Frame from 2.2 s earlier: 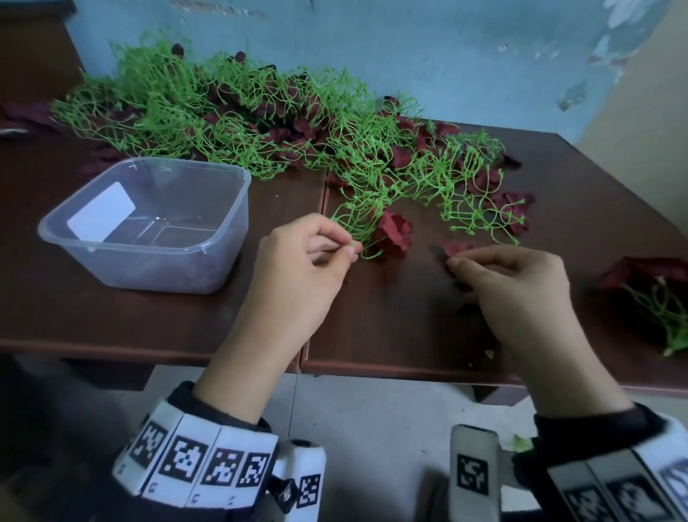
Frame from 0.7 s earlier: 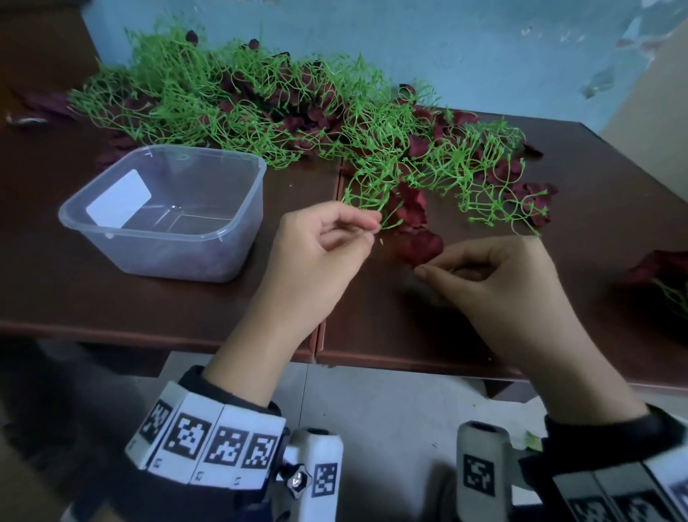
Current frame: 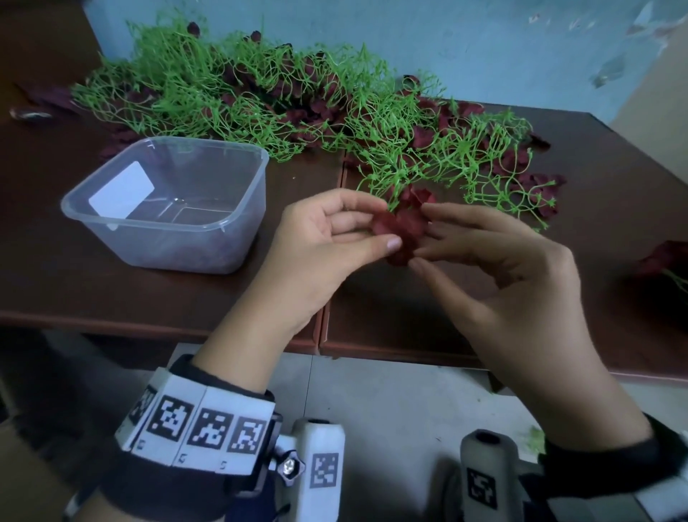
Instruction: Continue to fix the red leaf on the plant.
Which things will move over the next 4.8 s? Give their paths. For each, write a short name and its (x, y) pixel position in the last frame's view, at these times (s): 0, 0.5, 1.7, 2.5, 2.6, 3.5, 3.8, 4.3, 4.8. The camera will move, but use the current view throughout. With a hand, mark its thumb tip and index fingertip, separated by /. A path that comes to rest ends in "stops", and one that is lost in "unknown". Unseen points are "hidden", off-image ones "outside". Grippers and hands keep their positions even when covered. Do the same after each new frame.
dark red fabric leaf: (399, 231) (414, 229) (401, 234) (405, 231) (408, 232) (414, 234) (411, 243) stops
green plastic sprig with red leaves: (406, 197) (406, 197) (406, 197) (406, 197) (406, 197) (406, 197) (406, 197) (406, 197) (387, 211)
left hand: (392, 252)/(387, 213) (401, 244)/(412, 220) (395, 249)/(393, 216) (401, 246)/(402, 215) (402, 247)/(404, 215) (404, 245)/(401, 220) (407, 252)/(403, 225) (345, 197)/(343, 181) (362, 224)/(360, 195)
right hand: (419, 267)/(419, 255) (417, 251)/(429, 242) (414, 252)/(412, 236) (415, 246)/(419, 251) (415, 246)/(421, 253) (412, 247)/(431, 226) (409, 251)/(415, 250) (418, 245)/(418, 250) (421, 240)/(420, 244)

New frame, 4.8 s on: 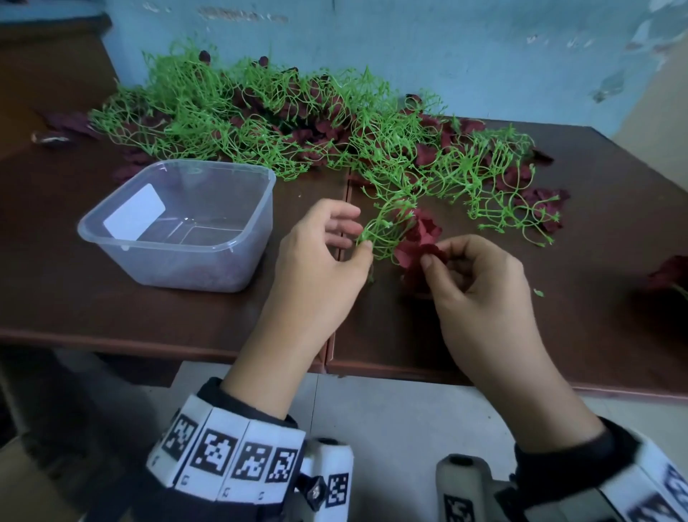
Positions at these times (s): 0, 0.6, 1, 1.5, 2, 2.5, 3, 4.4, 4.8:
dark red fabric leaf: (417, 260) (416, 250) (428, 240) (429, 246) (430, 243) (431, 244) (430, 248) (421, 260) (430, 249)
green plastic sprig with red leaves: (391, 229) (398, 216) (406, 212) (398, 216) (397, 224) (394, 229) (404, 231) stops
left hand: (367, 242)/(364, 214) (380, 240)/(379, 226) (388, 245)/(386, 232) (394, 260)/(396, 238) (402, 249)/(413, 241) (404, 243)/(411, 235) (404, 248)/(411, 243) (403, 253)/(415, 247) (408, 250)/(412, 246)
right hand: (426, 257)/(424, 261) (424, 249)/(415, 258) (433, 243)/(420, 250) (436, 250)/(415, 256) (433, 247)/(407, 250) (434, 245)/(408, 256) (428, 249)/(403, 256) (422, 257)/(393, 259) (428, 252)/(401, 260)

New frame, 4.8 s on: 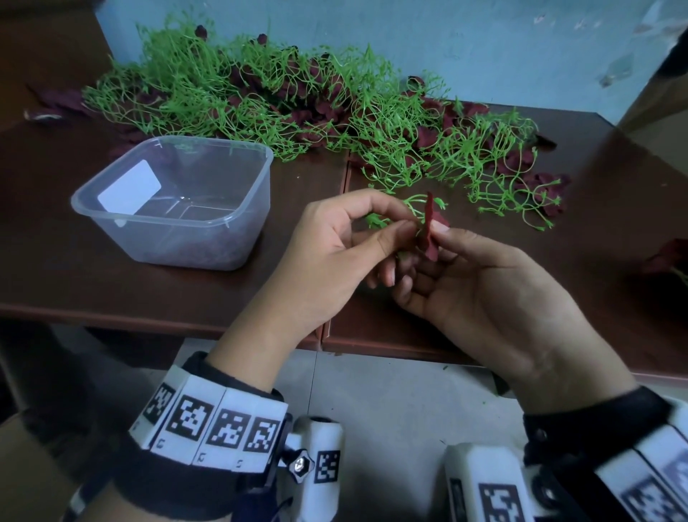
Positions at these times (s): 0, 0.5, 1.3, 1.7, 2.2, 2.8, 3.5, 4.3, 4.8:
dark red fabric leaf: (429, 226) (438, 221) (419, 234) (422, 229) (417, 209) (377, 191) (378, 188) (397, 201) (392, 211)
green plastic sprig with red leaves: (406, 212) (410, 216) (407, 208) (411, 203) (430, 198) (402, 220) (422, 211) (433, 211) (433, 212)
left hand: (406, 227)/(411, 224) (409, 230)/(414, 225) (400, 231)/(409, 227) (406, 229)/(416, 206) (407, 215)/(412, 205) (362, 211)/(345, 195) (376, 212)/(362, 191) (369, 260)/(382, 254) (356, 241)/(364, 227)
right hand: (427, 228)/(399, 237) (433, 233)/(405, 244) (416, 228)/(393, 233) (426, 227)/(409, 227) (443, 217)/(427, 223) (401, 254)/(409, 232) (409, 227)/(413, 226) (428, 224)/(434, 223) (428, 228)/(434, 226)

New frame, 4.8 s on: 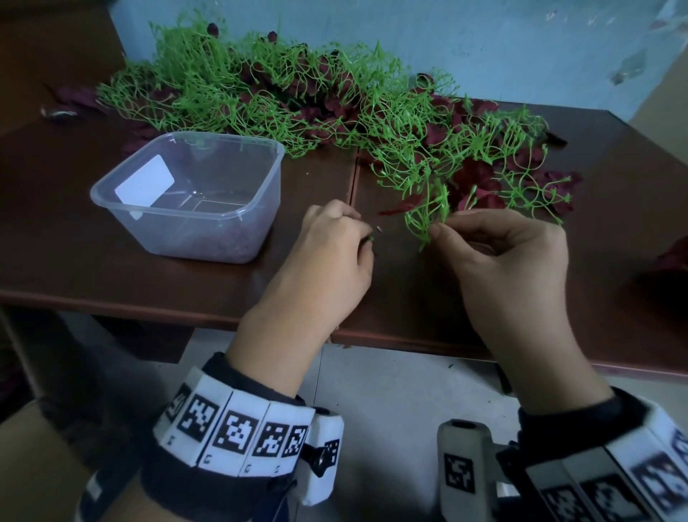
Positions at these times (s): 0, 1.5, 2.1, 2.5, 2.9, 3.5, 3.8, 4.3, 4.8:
dark red fabric leaf: (402, 206) (371, 206) (386, 206) (386, 209) (388, 210) (393, 213) (399, 197) (399, 210) (397, 213)
green plastic sprig with red leaves: (443, 207) (395, 207) (414, 210) (413, 210) (413, 212) (417, 214) (422, 207) (424, 213) (422, 216)
clear plastic container: (195, 197) (195, 197) (163, 185) (182, 188) (172, 190) (168, 195) stops
left hand: (365, 236)/(373, 222) (244, 148)/(264, 149) (236, 233)/(219, 221) (208, 236)/(217, 234) (194, 200)/(207, 212) (229, 149)/(233, 150) (374, 226)/(377, 230) (386, 254)/(379, 254) (384, 233)/(373, 232)
right hand: (438, 223)/(444, 221) (391, 237)/(393, 232) (409, 237)/(407, 231) (405, 240)/(402, 237) (403, 242)/(401, 241) (406, 242)/(402, 246) (416, 230)/(409, 234) (414, 240)/(410, 243) (409, 254)/(410, 249)

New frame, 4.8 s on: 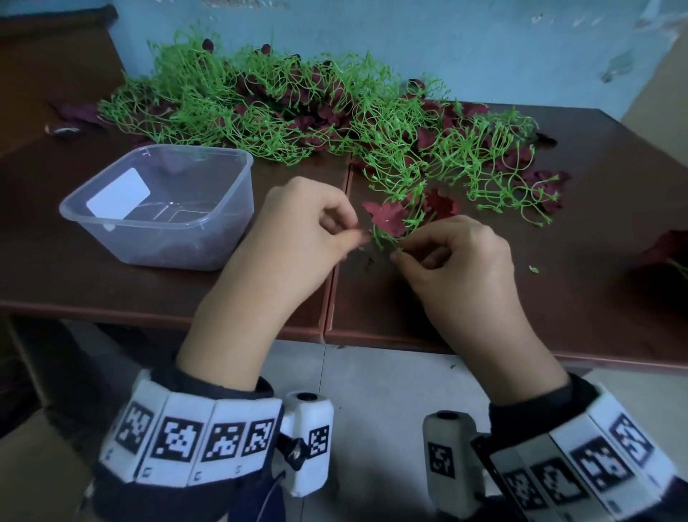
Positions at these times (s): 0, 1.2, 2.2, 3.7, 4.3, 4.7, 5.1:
dark red fabric leaf: (386, 216) (394, 250) (394, 250) (395, 247) hidden hidden hidden
green plastic sprig with red leaves: (410, 219) (430, 221) (425, 220) (420, 213) (421, 202) stops
dark red fabric leaf: hidden hidden hidden (526, 129) (410, 200) (411, 207) (409, 230)
left hand: (373, 236)/(362, 235) (372, 225)/(373, 207) (370, 240)/(376, 231) (377, 221)/(370, 212) (416, 256)/(410, 246) (407, 242)/(404, 245) (402, 247)/(394, 235)
right hand: (399, 256)/(399, 251) (548, 225)/(550, 225) (526, 217)/(539, 220) (551, 126)/(554, 124) (416, 218)/(405, 227) (417, 229)/(382, 240) (411, 255)/(382, 261)

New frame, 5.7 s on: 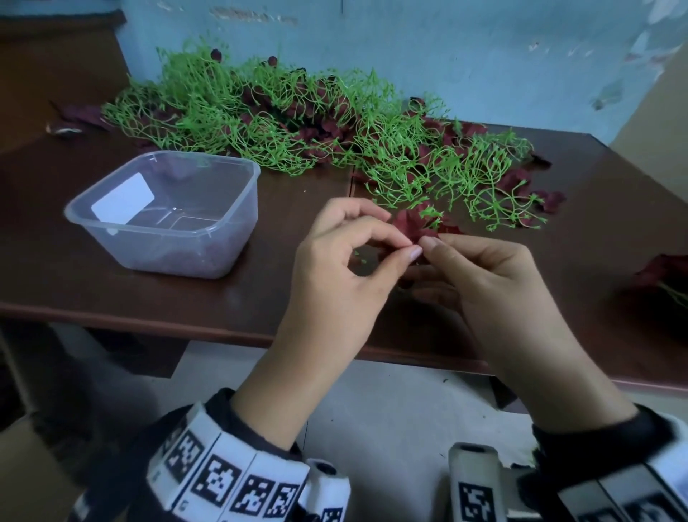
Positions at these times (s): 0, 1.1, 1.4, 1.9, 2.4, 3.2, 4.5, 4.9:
dark red fabric leaf: (414, 227) (406, 234) (403, 234) (400, 232) (396, 228) (391, 238) (390, 246) (392, 240)
left hand: (413, 254)/(406, 251) (398, 251)/(400, 249) (400, 255)/(395, 248) (396, 257)/(395, 250) (391, 247)/(386, 245) (406, 262)/(379, 218) (395, 260)/(396, 241) (395, 257)/(395, 241)
right hand: (426, 242)/(406, 247) (423, 247)/(404, 260) (426, 242)/(407, 256) (422, 245)/(405, 253) (416, 243)/(403, 257) (418, 245)/(403, 264) stops

